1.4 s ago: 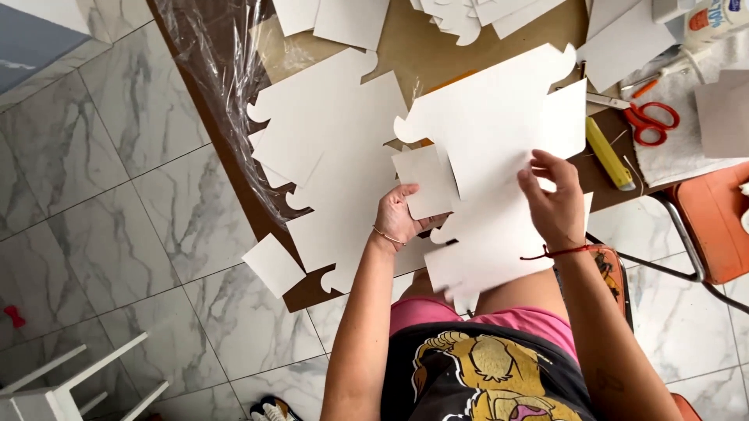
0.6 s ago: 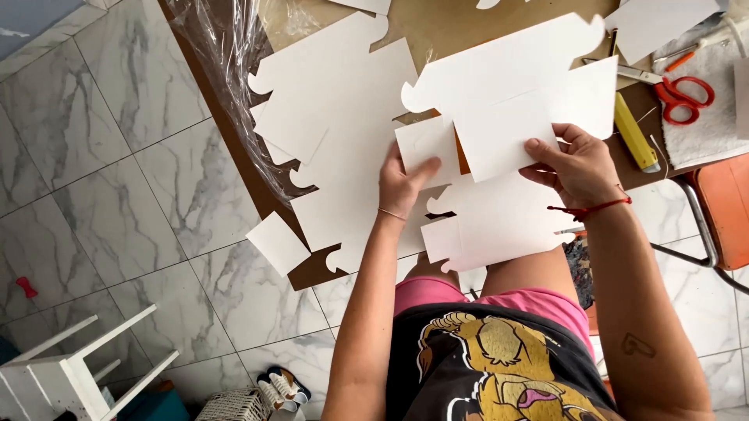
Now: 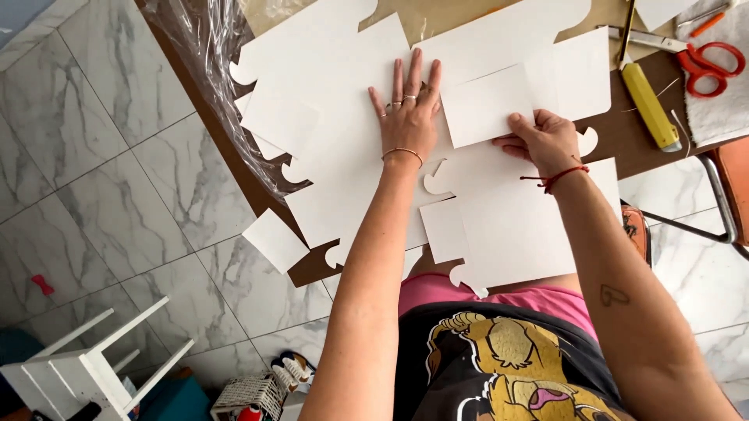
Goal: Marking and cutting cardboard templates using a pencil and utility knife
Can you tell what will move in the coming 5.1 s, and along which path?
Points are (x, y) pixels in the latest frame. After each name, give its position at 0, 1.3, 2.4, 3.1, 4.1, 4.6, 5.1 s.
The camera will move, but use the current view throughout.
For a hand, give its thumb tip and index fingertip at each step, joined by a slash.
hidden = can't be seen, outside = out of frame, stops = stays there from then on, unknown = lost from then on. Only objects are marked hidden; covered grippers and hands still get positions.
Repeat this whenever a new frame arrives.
white die-cut box template with window: (515, 134) (512, 143) (472, 125) (395, 139) (387, 131) stops
white rectangular cardboard cutout: (487, 105) (488, 107) (482, 77) (448, 144) (448, 134) stops
yellow utility knife: (650, 105) (650, 105) (644, 126) (519, 143) (481, 127) stops
left hand: (433, 101)/(438, 65) (431, 103)/(438, 65) (383, 109)/(377, 113) (456, 153)/(468, 98) (460, 164)/(456, 89) stops
right hand: (510, 116)/(509, 120) (510, 117)/(524, 133) (644, 157)/(650, 140) (516, 169)/(535, 125) (478, 154)/(495, 117) (473, 157)/(492, 117) (472, 159)/(487, 119)

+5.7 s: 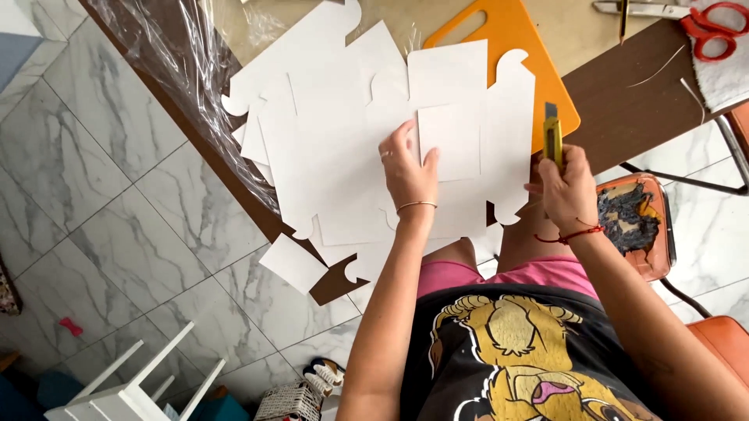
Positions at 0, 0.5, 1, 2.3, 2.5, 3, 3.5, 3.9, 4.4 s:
white die-cut box template with window: (392, 134) (397, 121) (396, 119) (400, 123) (400, 123) (392, 127) (393, 130) (394, 121) (403, 117)
white rectangular cardboard cutout: (449, 143) (455, 107) (453, 103) (457, 106) (457, 106) (457, 107) (457, 110) (454, 104) (422, 95)
yellow utility knife: (552, 138) (587, 73) (508, 143) (520, 34) (522, 40) (516, 18) (513, 2) (511, 16) (512, 90)
left hand: (438, 154)/(411, 123) (447, 117)/(435, 122) (460, 116)/(430, 111) (459, 115)/(440, 134) (459, 116)/(445, 123) (445, 76)/(424, 85) (432, 88)/(422, 96) (447, 118)/(428, 125) (412, 112)/(399, 123)
right hand: (547, 159)/(549, 152) (578, 97)/(586, 81) (514, 177)/(512, 139) (489, 65)/(523, 71) (490, 68)/(523, 72) (472, 45)/(512, 55) (475, 45)/(514, 48) (483, 59)/(512, 51) (496, 130)/(519, 110)

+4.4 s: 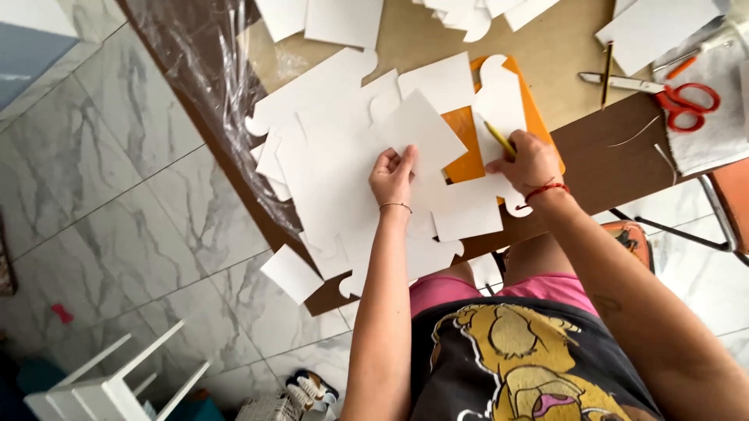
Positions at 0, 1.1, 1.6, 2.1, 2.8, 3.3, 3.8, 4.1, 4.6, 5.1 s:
white die-cut box template with window: (404, 152) hidden outside outside hidden hidden hidden hidden hidden hidden
white rectangular cardboard cutout: (423, 134) (375, 231) (525, 163) (617, 124) (589, 137) (591, 134) (597, 134) (633, 112) (615, 127) (505, 170)
yellow utility knife: (501, 140) hidden outside (738, 81) (713, 111) stops
white die-cut box template: (307, 96) (307, 96) (307, 96) (307, 96) (307, 96) (356, 185) (387, 197) (441, 219) (460, 188) (447, 182)
left hand: (413, 148)/(401, 156) (371, 238)/(370, 241) (508, 174)/(485, 177) (541, 155)/(533, 145) (356, 264)/(314, 273) (326, 281)/(310, 283) (336, 281)/(334, 267) (344, 278)/(339, 256) (359, 173)/(365, 151) (471, 195)/(482, 187)

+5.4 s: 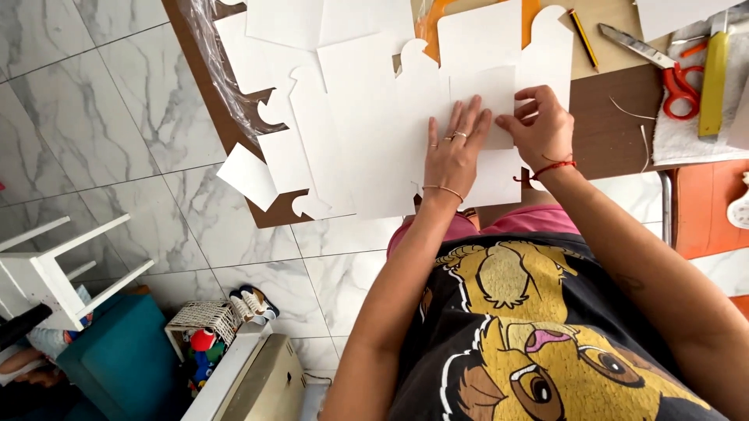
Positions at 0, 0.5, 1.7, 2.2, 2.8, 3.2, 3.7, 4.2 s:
yellow and black pencil: (584, 39) (584, 39) hidden (516, 96) (530, 77) (529, 80) (543, 57) (515, 68)
left hand: (468, 139)/(487, 112) (457, 142)/(486, 110) (463, 141)/(484, 110) (479, 137)/(487, 110) (485, 143)/(489, 109) stops
right hand: (500, 117)/(519, 97) (542, 83)/(560, 68) (537, 90)/(533, 71) (511, 99)/(497, 81) (524, 81)/(504, 64) (528, 87)/(506, 65) (521, 58)/(508, 52) (501, 67)/(490, 59)

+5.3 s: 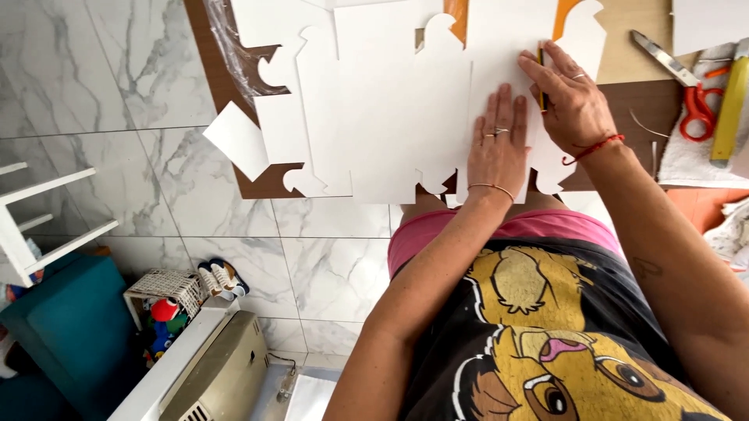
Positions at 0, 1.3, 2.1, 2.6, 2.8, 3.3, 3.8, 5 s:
yellow and black pencil: (542, 80) (546, 78) (549, 51) (513, 56) (527, 55) (582, 61) (568, 84) (502, 148)
left hand: (528, 149)/(522, 98) (529, 158)/(526, 103) (529, 150)/(526, 102) (523, 148)/(525, 104) (526, 153)/(525, 102) (506, 129)/(525, 102) (505, 125)/(527, 103) (485, 129)/(513, 107)
right hand: (545, 86)/(524, 62) (550, 84)/(527, 62) (539, 48)/(545, 45) (506, 58)/(508, 55) (522, 56)/(524, 53) (572, 61)/(573, 58) (555, 90)/(558, 83) (497, 152)/(493, 143)

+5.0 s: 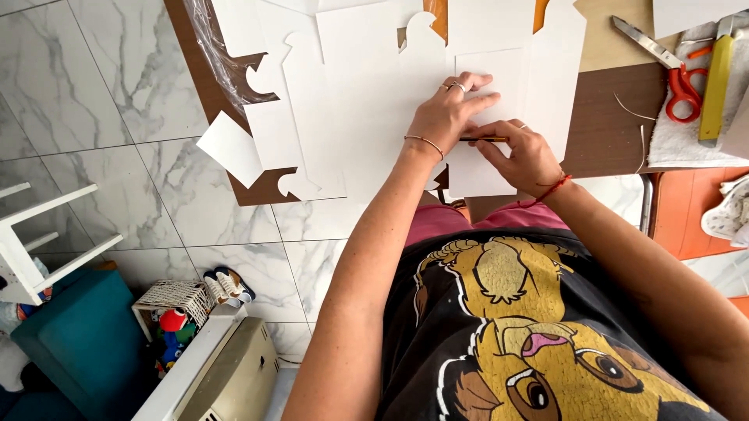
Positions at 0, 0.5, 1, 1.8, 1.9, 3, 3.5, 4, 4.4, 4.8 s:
white rectangular cardboard cutout: (488, 94) (487, 92) (483, 89) (485, 92) (487, 94) (328, 105) (313, 96) stops
yellow utility knife: (716, 85) (716, 85) (716, 85) (716, 85) (716, 85) (716, 85) (716, 85) (716, 85) (713, 72) (629, 78)
white die-cut box template: (428, 99) (428, 99) (428, 99) (428, 99) (428, 99) (437, 99) (446, 82) (440, 76) stops
yellow and black pencil: (485, 139) (543, 124) (450, 110) (456, 21) (463, 18) (663, 77) (663, 77) (663, 77) (663, 77) hidden
left hand: (469, 122)/(495, 99) (474, 111)/(494, 96) (496, 132)/(496, 118) (484, 127)/(493, 92) (477, 126)/(495, 92) (315, 119)/(303, 119) (304, 136)/(267, 121) (473, 138)/(473, 82) (471, 137)/(466, 70) (474, 138)/(461, 69)
right hand: (481, 144)/(476, 135) (544, 125)/(546, 119) (459, 118)/(459, 107) (466, 32)/(467, 32) (469, 27)/(471, 26) (575, 99)/(593, 86) (574, 74)/(583, 72) (675, 69)/(683, 52) (700, 92)/outside (613, 118)/(611, 106)

